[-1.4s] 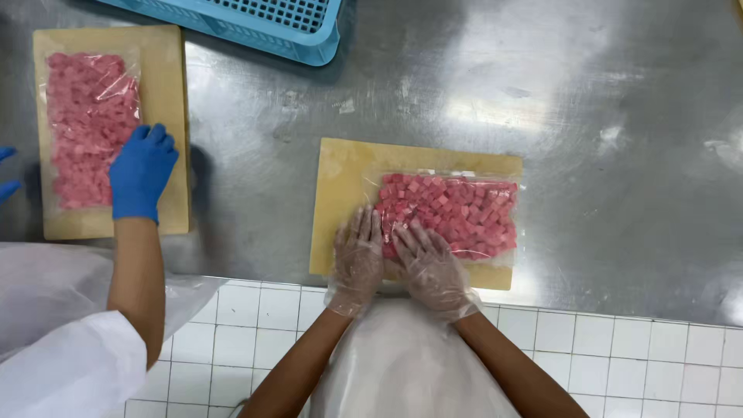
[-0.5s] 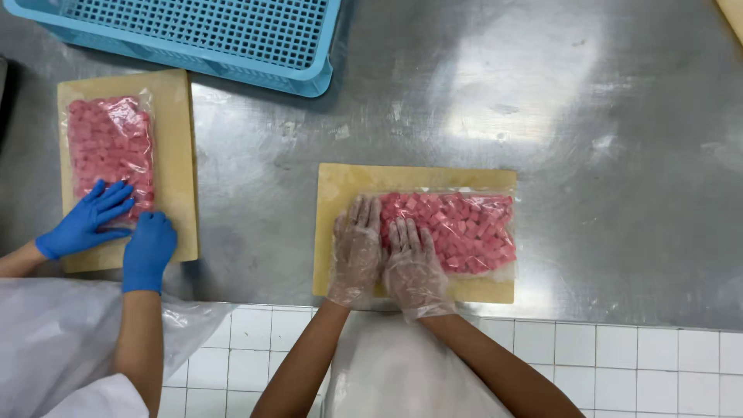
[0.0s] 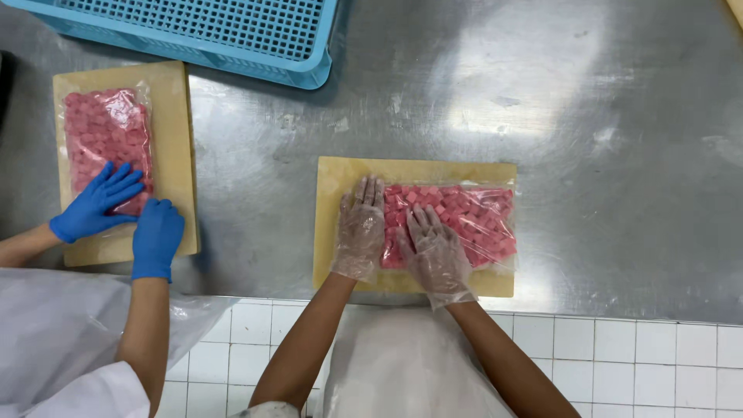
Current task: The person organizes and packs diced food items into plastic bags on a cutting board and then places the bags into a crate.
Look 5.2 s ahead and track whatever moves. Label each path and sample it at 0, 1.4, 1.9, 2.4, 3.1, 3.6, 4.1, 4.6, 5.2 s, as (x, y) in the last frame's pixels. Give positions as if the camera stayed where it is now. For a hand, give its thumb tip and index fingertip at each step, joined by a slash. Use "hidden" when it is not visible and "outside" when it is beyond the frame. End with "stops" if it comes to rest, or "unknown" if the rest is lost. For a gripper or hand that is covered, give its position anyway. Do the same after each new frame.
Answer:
left hand: (373, 218)/(381, 186) (369, 221)/(374, 192) (373, 226)/(376, 191) (375, 217)/(379, 185) (369, 238)/(380, 202) (377, 232)/(377, 201) (377, 233)/(377, 204) stops
right hand: (398, 237)/(411, 213) (424, 235)/(430, 212) (390, 252)/(398, 222) (435, 225)/(445, 195) (447, 296)/(447, 244) (455, 262)/(463, 241) (451, 278)/(449, 262) (447, 272)/(444, 258) (443, 269)/(445, 255)

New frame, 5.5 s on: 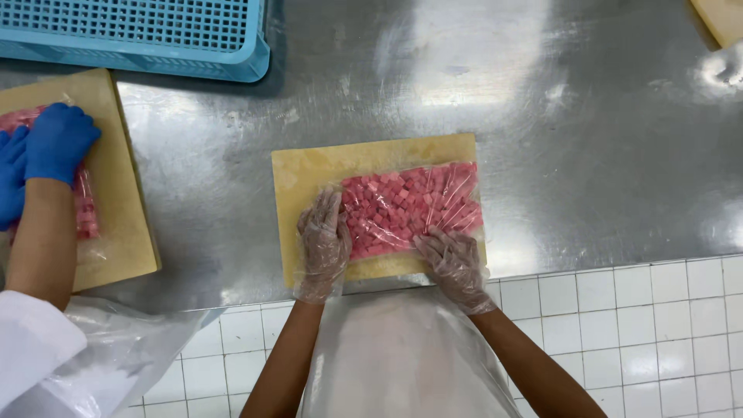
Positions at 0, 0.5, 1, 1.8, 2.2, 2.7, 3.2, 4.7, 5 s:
left hand: (340, 219)/(340, 194) (337, 217)/(336, 190) (336, 225)/(335, 188) (343, 217)/(341, 188) (343, 214)/(340, 184) (352, 219)/(342, 183) (339, 214)/(340, 179) (344, 211)/(341, 183) (342, 215)/(346, 180)
right hand: (423, 253)/(415, 241) (420, 272)/(419, 243) (412, 257)/(420, 232) (409, 254)/(409, 231) (382, 243)/(405, 194) (355, 254)/(389, 204) (365, 222)/(396, 171) (404, 228)/(439, 196) (427, 216)/(463, 184)

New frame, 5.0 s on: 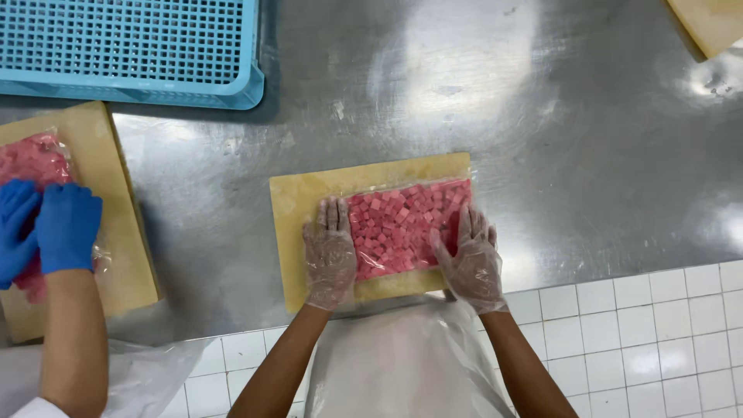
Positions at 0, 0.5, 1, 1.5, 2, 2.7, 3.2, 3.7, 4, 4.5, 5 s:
left hand: (342, 238)/(345, 202) (341, 247)/(347, 207) (339, 245)/(340, 209) (346, 249)/(343, 215) (348, 245)/(348, 218) (347, 247)/(347, 217) (345, 244)/(347, 216) (346, 242)/(347, 216) (346, 242)/(348, 216) (345, 241)/(348, 215) (352, 229)/(348, 206)
right hand: (426, 240)/(461, 206) (399, 224)/(414, 189) (451, 246)/(459, 207) (494, 230)/(500, 226) (469, 240)/(472, 244) (474, 250)/(475, 239) (466, 253)/(465, 248) (469, 228)/(472, 226) (466, 237)/(472, 233) (473, 222)/(473, 225) (457, 235)/(467, 222)

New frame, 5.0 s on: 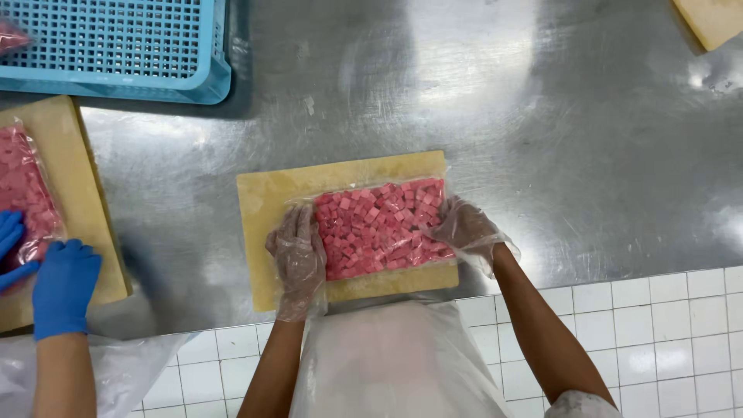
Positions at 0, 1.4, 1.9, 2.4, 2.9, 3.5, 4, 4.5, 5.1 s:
left hand: (314, 229)/(309, 206) (316, 246)/(306, 206) (316, 248)/(312, 214) (315, 249)/(312, 215) (318, 249)/(315, 215) (311, 240)/(310, 211) (315, 241)/(313, 209) (315, 240)/(311, 204) (310, 249)/(311, 211)
right hand: (423, 237)/(435, 223) (417, 230)/(440, 208) (408, 221)/(428, 222) (423, 219)/(430, 221) (417, 218)/(432, 211) (425, 208)/(435, 206) (427, 193)/(432, 196) (423, 195)/(448, 173) (444, 178)/(450, 168)

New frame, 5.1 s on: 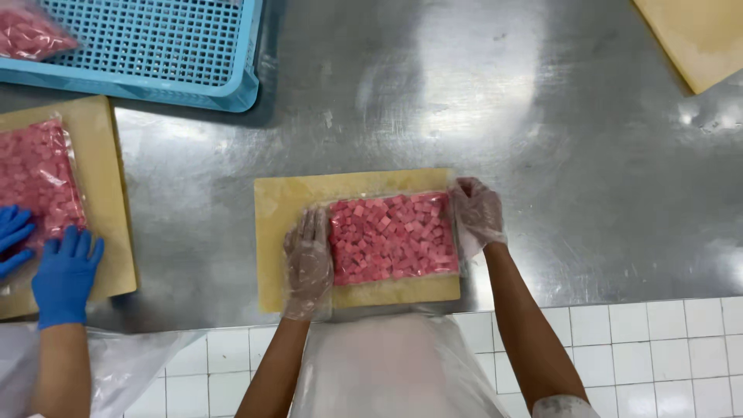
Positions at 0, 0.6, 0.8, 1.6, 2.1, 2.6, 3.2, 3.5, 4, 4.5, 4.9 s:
left hand: (318, 250)/(322, 213) (323, 245)/(323, 212) (325, 246)/(324, 212) (326, 241)/(325, 210) (327, 241)/(326, 209) (326, 242)/(325, 209) (325, 239)/(325, 207) (323, 238)/(326, 206) (325, 235)/(324, 201) (327, 264)/(334, 226) (327, 260)/(326, 226)
right hand: (451, 188)/(457, 179) (442, 192)/(448, 192) (444, 194)/(449, 188) (430, 208)/(437, 190) (426, 195)/(435, 193) (436, 197)/(436, 189) (434, 196)/(453, 176) (443, 195)/(454, 176) (394, 232)/(417, 201) (394, 235)/(413, 205) (364, 277)/(374, 234)

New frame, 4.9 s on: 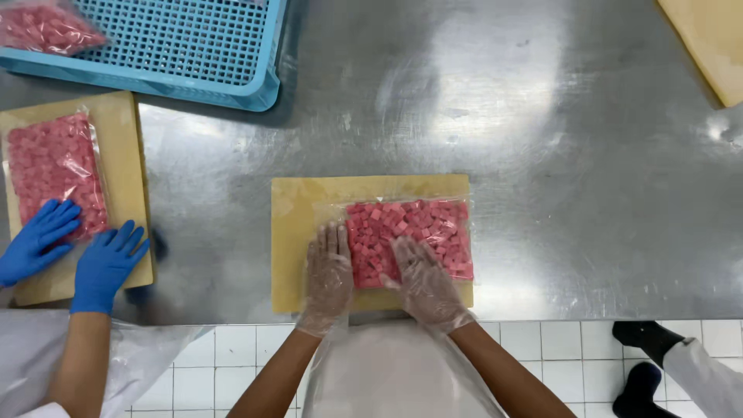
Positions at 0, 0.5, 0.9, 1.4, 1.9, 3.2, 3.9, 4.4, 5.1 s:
left hand: (339, 259)/(340, 225) (336, 251)/(340, 214) (335, 248)/(340, 213) (331, 245)/(342, 214) (332, 244)/(342, 214) (334, 246)/(343, 214) (337, 247)/(342, 216) (340, 243)/(342, 213) (338, 234)/(338, 203)
right hand: (377, 278)/(388, 234) (452, 197)/(479, 189) (449, 198)/(460, 181) (452, 201)/(465, 184) (455, 217)/(464, 188) (440, 210)/(463, 189) (445, 228)/(467, 190) (475, 200)/(476, 190) (417, 228)/(434, 199)

